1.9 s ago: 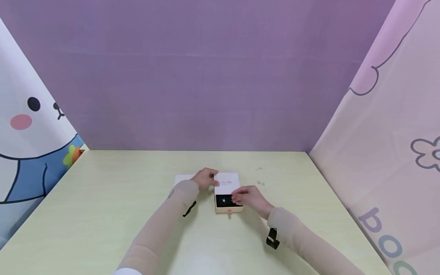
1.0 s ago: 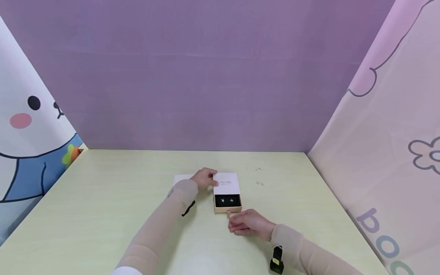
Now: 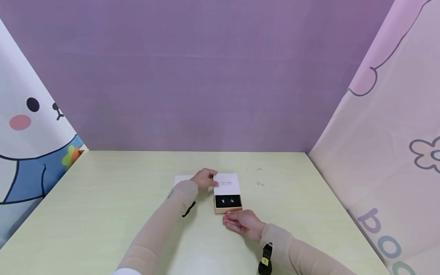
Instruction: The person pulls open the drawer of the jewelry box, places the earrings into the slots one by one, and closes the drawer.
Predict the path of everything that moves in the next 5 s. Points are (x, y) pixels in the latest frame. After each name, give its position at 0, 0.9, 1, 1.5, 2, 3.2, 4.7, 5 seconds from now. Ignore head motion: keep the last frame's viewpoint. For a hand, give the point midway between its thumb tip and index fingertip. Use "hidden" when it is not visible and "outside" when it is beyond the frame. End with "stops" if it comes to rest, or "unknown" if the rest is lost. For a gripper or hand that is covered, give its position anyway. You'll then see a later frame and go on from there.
right hand: (224, 215) (224, 214) (224, 214) (224, 211) (224, 208) (222, 203) (221, 205) (218, 209)

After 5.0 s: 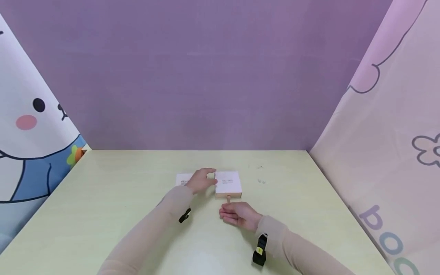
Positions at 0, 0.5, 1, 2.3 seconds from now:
left hand: (215, 175) (193, 180) (168, 178) (179, 176)
right hand: (221, 207) (211, 208) (197, 203) (183, 199)

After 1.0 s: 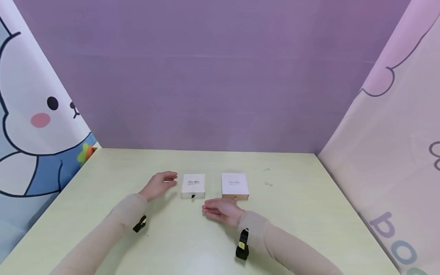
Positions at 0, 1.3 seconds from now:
left hand: (176, 178) (186, 176)
right hand: (204, 204) (190, 199)

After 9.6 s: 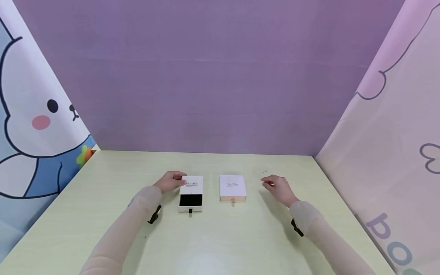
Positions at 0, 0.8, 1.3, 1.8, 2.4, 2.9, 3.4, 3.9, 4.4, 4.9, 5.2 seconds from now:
silver star earring: (261, 181) (248, 183) (239, 186) (230, 189) (221, 192) (213, 193) (206, 194) (200, 195) (195, 197) (190, 197) (188, 199)
right hand: (261, 183) (248, 186) (239, 190) (229, 193) (221, 195) (212, 196) (206, 197) (199, 198) (194, 199) (189, 198) (187, 200)

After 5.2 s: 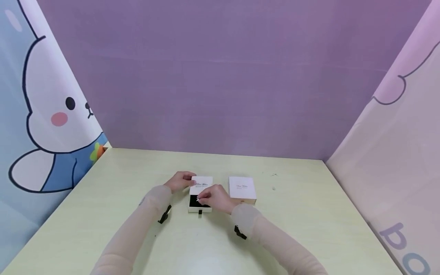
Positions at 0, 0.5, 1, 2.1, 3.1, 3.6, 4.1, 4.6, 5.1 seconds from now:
right hand: (197, 200) (196, 202) (195, 202) (195, 203) (196, 203) (202, 196) (219, 193) (248, 188) (267, 184)

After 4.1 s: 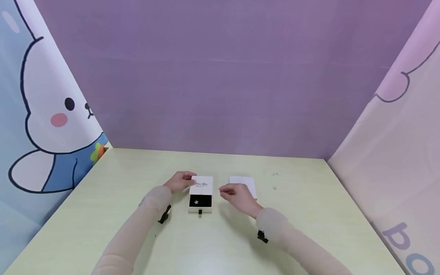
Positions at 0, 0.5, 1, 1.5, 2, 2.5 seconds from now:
right hand: (218, 193) (247, 188) (266, 184) (274, 187) stops

